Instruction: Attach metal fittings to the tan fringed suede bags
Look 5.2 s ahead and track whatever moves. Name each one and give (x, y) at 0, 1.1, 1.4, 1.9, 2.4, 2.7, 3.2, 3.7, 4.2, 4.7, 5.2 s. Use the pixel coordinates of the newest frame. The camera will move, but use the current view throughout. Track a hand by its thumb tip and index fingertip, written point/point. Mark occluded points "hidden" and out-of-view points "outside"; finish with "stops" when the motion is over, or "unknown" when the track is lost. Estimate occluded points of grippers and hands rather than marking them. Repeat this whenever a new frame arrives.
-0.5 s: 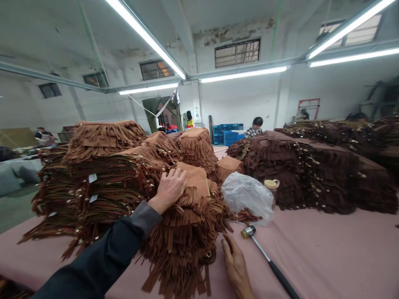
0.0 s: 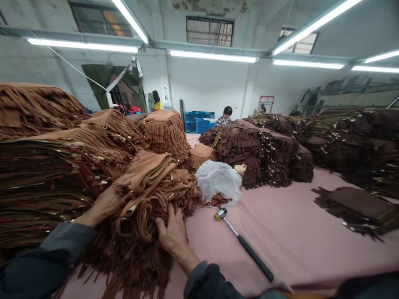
thick stack of tan fringed suede bags: (140, 228) (148, 222) stops
white plastic bag of zipper pulls: (218, 183) (218, 183) (218, 183) (215, 177) (213, 176) (216, 176) (220, 178) stops
mallet with black handle: (241, 240) (280, 229) stops
suede zipper pull with metal fitting: hidden hidden hidden hidden hidden hidden hidden (221, 200) (216, 204) (215, 210) (215, 205)
right hand: (160, 219)/(170, 201) (277, 228)/(274, 221) (236, 196)/(236, 195) (234, 180)/(235, 179) (220, 199)/(221, 188) (225, 195)/(222, 186) (230, 198)/(225, 195) (230, 206)/(226, 199) (219, 210)/(215, 209) (217, 213)/(215, 214) (215, 208)/(215, 210)

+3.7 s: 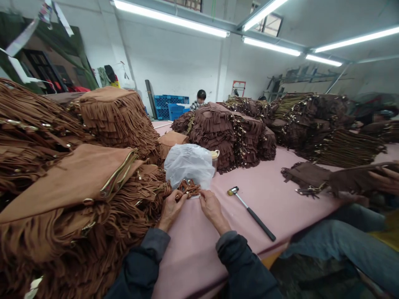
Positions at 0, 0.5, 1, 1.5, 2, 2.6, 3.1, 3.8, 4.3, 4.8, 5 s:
single tan fringed suede bag: hidden hidden (71, 183) (71, 179) (181, 244) (184, 253) (182, 258) stops
suede zipper pull with metal fitting: (192, 194) (187, 200) (186, 206) (185, 202) (198, 200) (201, 197) (198, 202) (201, 199) (205, 196) stops
left hand: (186, 196)/(183, 199) (183, 196)/(184, 195) (178, 218)/(179, 215) (48, 206)/(52, 207) (210, 284)/(204, 281) (191, 206)/(192, 201) (196, 204)/(200, 204) (193, 201)/(193, 208) (194, 203)/(194, 204) stops
right hand: (202, 198)/(197, 192) (190, 206)/(186, 206) (189, 209)/(187, 210) (184, 205)/(185, 207) (198, 202)/(199, 206) (203, 196)/(199, 197) (199, 203)/(199, 206) (198, 202)/(196, 200) (201, 196)/(202, 195) (201, 191)/(201, 195) (201, 192)/(201, 197)

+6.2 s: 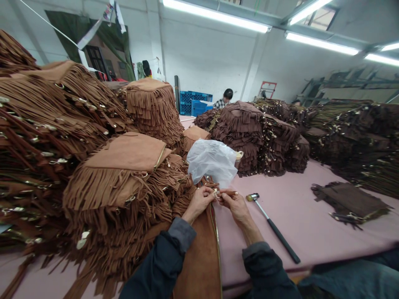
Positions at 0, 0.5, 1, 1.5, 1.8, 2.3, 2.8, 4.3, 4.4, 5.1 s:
single tan fringed suede bag: (199, 249) (199, 251) (200, 252) (199, 252) (199, 253) (197, 257) (197, 261) (198, 260) (198, 259) (197, 252)
mallet with black handle: (271, 223) (271, 223) (271, 223) (271, 223) (271, 223) (271, 223) (271, 223) (249, 219) (251, 220) (260, 223)
suede zipper pull with metal fitting: (224, 193) (224, 193) (224, 193) (218, 197) (219, 198) (220, 204) (221, 204) (216, 201) (217, 201) (213, 197)
left hand: (218, 194)/(215, 195) (219, 196)/(216, 197) (219, 199)/(217, 198) (214, 195)/(216, 195) (220, 203)/(221, 198) (218, 209)/(221, 207) (217, 206)/(219, 206) (213, 205)/(215, 202) (213, 205)/(215, 200) (217, 201)/(214, 199)
right hand: (224, 194)/(221, 193) (223, 193)/(221, 192) (223, 195)/(221, 195) (219, 202)/(215, 197) (224, 201)/(218, 198) (222, 201)/(221, 205) (228, 201)/(227, 203) (241, 207)/(240, 204) (243, 205)/(243, 203) (215, 211)/(211, 214)

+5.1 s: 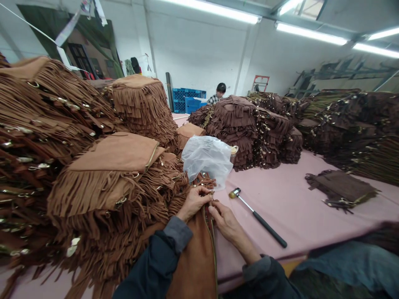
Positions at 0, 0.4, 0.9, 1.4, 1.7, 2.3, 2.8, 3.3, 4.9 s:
single tan fringed suede bag: (195, 249) (195, 251) (195, 251) (197, 253) (197, 254) (196, 259) (196, 261) (196, 262) hidden
mallet with black handle: (256, 216) (256, 216) (256, 216) (254, 215) (244, 223) (238, 221) (238, 221) (237, 222) (254, 235)
left hand: (213, 197)/(210, 195) (212, 196)/(208, 194) (212, 197)/(210, 195) (210, 199)/(212, 198) (211, 197)/(211, 200) (214, 206)/(215, 200) (210, 201)/(212, 200) (208, 201)/(211, 202) (191, 206)/(195, 205)
right hand: (211, 207)/(208, 210) (203, 227)/(200, 220) (206, 222)/(202, 216) (246, 204)/(245, 204) (236, 209)/(233, 212) (229, 207)/(227, 212) (229, 208)/(225, 202) (230, 207)/(226, 197) unknown

